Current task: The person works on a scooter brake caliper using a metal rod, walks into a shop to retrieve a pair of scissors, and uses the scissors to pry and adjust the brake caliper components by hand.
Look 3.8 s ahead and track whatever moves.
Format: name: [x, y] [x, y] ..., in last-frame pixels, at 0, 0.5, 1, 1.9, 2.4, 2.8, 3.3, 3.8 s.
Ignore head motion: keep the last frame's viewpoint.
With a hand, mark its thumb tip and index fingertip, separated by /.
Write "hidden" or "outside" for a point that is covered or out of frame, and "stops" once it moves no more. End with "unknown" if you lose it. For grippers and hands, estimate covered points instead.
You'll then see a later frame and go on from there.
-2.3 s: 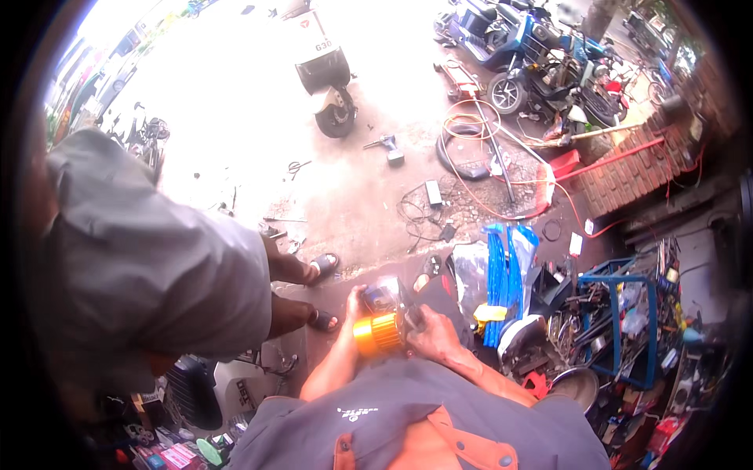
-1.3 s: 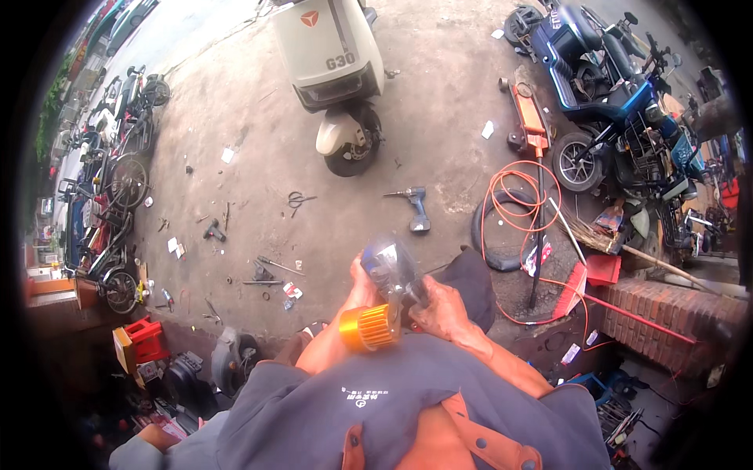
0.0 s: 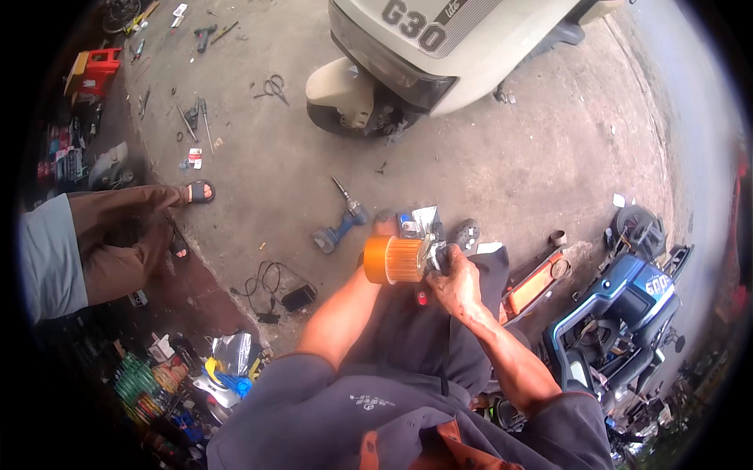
orange finned lamp on battery pack: [406, 254] [416, 173] [421, 185] stops
thin metal rod: hidden [360, 146] [366, 150] [374, 150] [381, 158] [391, 161] [372, 154] [356, 151]
gray brake caliper: [398, 125] [398, 125] [398, 125] [390, 153] [396, 134] [404, 139] [385, 142] [383, 148]
left hand: [404, 217]/[417, 225] [368, 156]/[370, 157] [373, 161]/[377, 159] [389, 160]/[389, 160] [384, 170]/[384, 164] [391, 171]/[388, 163] [378, 165]/[373, 157] [367, 153]/[365, 149]
right hand: [435, 272]/[445, 259] [421, 190]/[429, 189] [465, 180]/[467, 180] [385, 138]/[381, 147] [397, 115]/[388, 126] [403, 115]/[390, 137] [393, 127]/[378, 134] [389, 134]/[378, 141]

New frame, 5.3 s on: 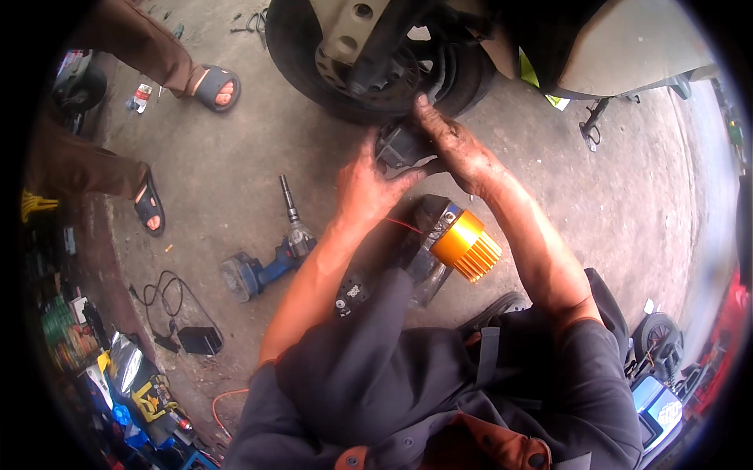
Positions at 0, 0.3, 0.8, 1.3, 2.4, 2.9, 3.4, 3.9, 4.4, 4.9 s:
thin metal rod: hidden [375, 133] [386, 136] [399, 158] [349, 151] [336, 179] [343, 179] [339, 178] hidden hidden
gray brake caliper: [402, 145] [408, 136] [419, 147] [422, 145] [423, 143] [422, 141] [429, 142] [426, 143] [428, 143] [448, 126]
left hand: [416, 165]/[383, 127] [418, 156]/[408, 138] [379, 144]/[381, 148] [386, 174]/[388, 155] [352, 167]/[347, 155] [317, 182]/[318, 172] [322, 181]/[323, 172] [313, 180]/[318, 171] [388, 231]/[387, 225] [446, 290]/[438, 276]
right hand: [423, 98]/[404, 116] [434, 97]/[427, 129] [429, 99]/[419, 110] [429, 98]/[425, 113] [428, 96]/[426, 110] [428, 96]/[427, 112] [432, 97]/[427, 107] [429, 96]/[424, 109] [430, 107]/[432, 111] [439, 127]/[457, 108]

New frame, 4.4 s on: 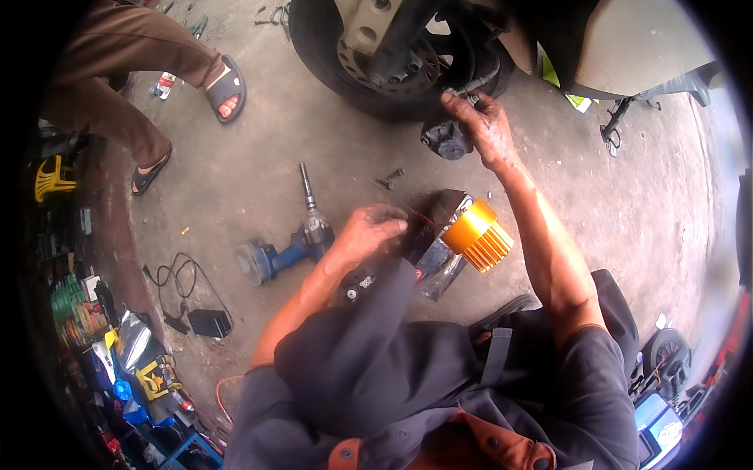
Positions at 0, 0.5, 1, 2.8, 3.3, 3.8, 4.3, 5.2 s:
orange finned lamp on battery pack: [456, 240] [458, 238] [451, 231] [170, 458] [98, 385] [80, 338] hidden hidden
gray brake caliper: [447, 136] [467, 121] [507, 118] hidden hidden hidden hidden hidden
left hand: [403, 221]/[403, 216] [457, 285]/[451, 270] [460, 264]/[457, 261] [191, 434]/[200, 436] [107, 352]/[111, 355] [87, 327]/[98, 332] [72, 297]/[77, 297] [70, 296]/[74, 298]
right hand: [448, 99]/[451, 104] [457, 119]/[476, 102] [576, 333]/[577, 328] [64, 164]/[66, 161] [64, 158]/[67, 156] [47, 170]/[44, 169] [56, 157]/[57, 156] [48, 212]/[50, 210]

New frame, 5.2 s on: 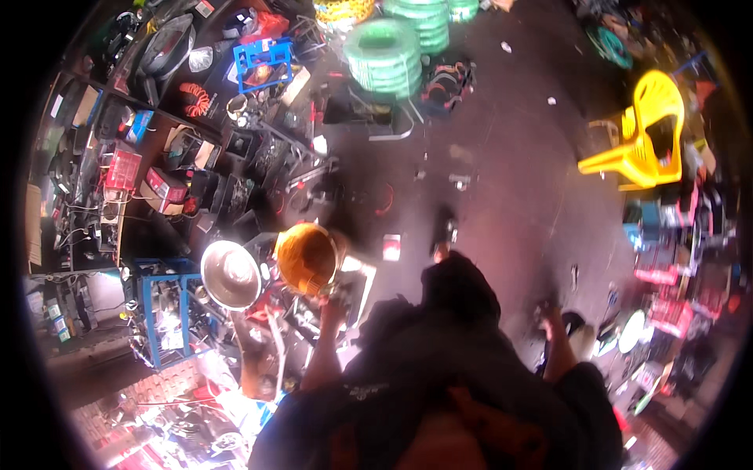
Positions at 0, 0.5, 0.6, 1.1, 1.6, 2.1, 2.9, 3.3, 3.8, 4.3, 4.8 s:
orange finned lamp on battery pack: hidden [359, 238] [367, 217] [396, 135] [393, 145] stops
left hand: [346, 306]/[343, 300] [369, 248]/[365, 252] [377, 230]/[372, 234] [402, 145]/[398, 145] [395, 213]/[391, 217] [400, 242]/[397, 246] [500, 264]/[499, 266] [509, 286]/[508, 287] [551, 251]/[552, 250] [532, 260]/[536, 260] [430, 262]/[431, 265]
right hand: [536, 305]/[535, 305] [571, 248]/[569, 250] [561, 254]/[560, 256] [588, 219]/[591, 223] [509, 145]/[510, 150] [455, 113]/[458, 114] [398, 117]/[402, 117] [400, 135]/[403, 134] [361, 209]/[358, 208] [352, 212]/[349, 212] [351, 187]/[349, 190]

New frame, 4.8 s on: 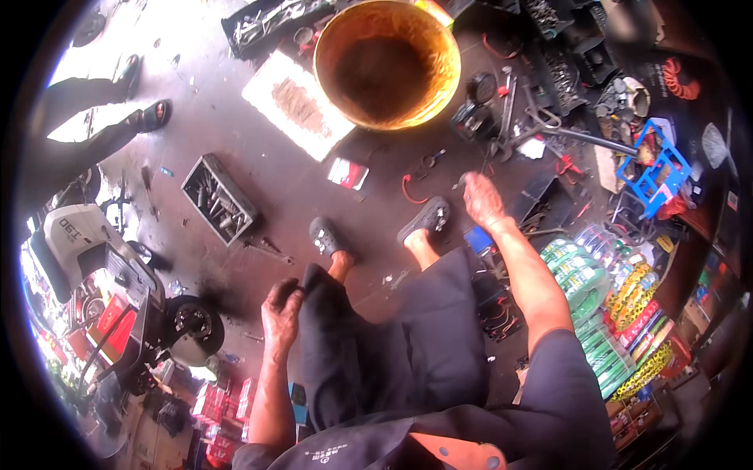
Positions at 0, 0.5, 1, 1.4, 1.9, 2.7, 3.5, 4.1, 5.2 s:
small metal piece: [460, 182] [453, 190] [445, 186] [485, 264] [459, 259] hidden hidden hidden hidden
left hand: [299, 295]/[296, 284] [315, 319]/[310, 308] [347, 316]/[342, 306] [342, 322]/[337, 307] [243, 350]/[244, 341] [296, 375]/[297, 367] [275, 383]/[278, 377] [341, 398]/[345, 393] [319, 426]/[320, 424]
right hand: [469, 188]/[465, 182] [459, 197]/[454, 191] [451, 187]/[451, 176] [481, 273]/[490, 262] [451, 263]/[456, 247] [506, 255]/[507, 251] [318, 192]/[332, 179] [199, 187]/[212, 171] [212, 331]/[211, 324]

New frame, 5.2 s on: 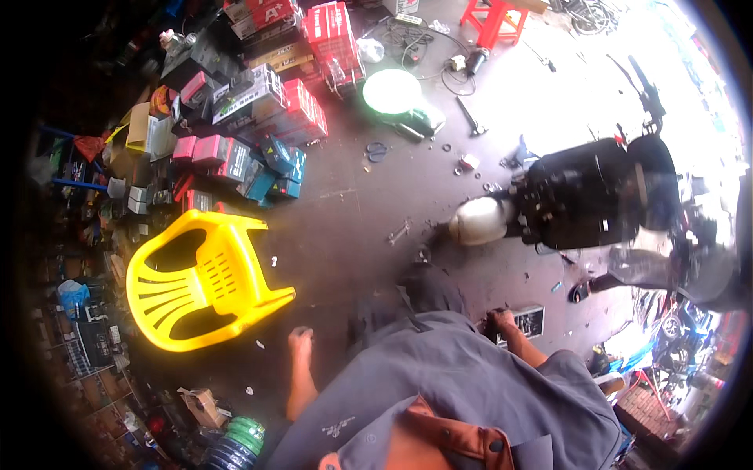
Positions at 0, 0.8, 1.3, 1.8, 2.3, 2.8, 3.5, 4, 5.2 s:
blue-handled scissors: [380, 150] [380, 150] [380, 150] [365, 149] [344, 121] [335, 104] [332, 96] [329, 128] [438, 231]
small metal piece: hidden hidden [393, 175] [391, 163] [370, 116] [375, 84] [424, 106] hidden hidden
left hand: [310, 331]/[310, 330] [293, 155]/[291, 154] [365, 172]/[366, 162] [354, 165]/[350, 159] [335, 137]/[336, 123] [315, 117]/[329, 96] [302, 111]/[318, 86] [303, 135]/[320, 123] [427, 228]/[428, 221]
right hand: [485, 312]/[487, 311] [401, 166]/[405, 169] [388, 173]/[392, 178] [388, 159]/[390, 167] [372, 111]/[370, 116] [379, 76]/[376, 87] [415, 107]/[415, 111] [417, 213]/[401, 215] [405, 399]/[399, 391]

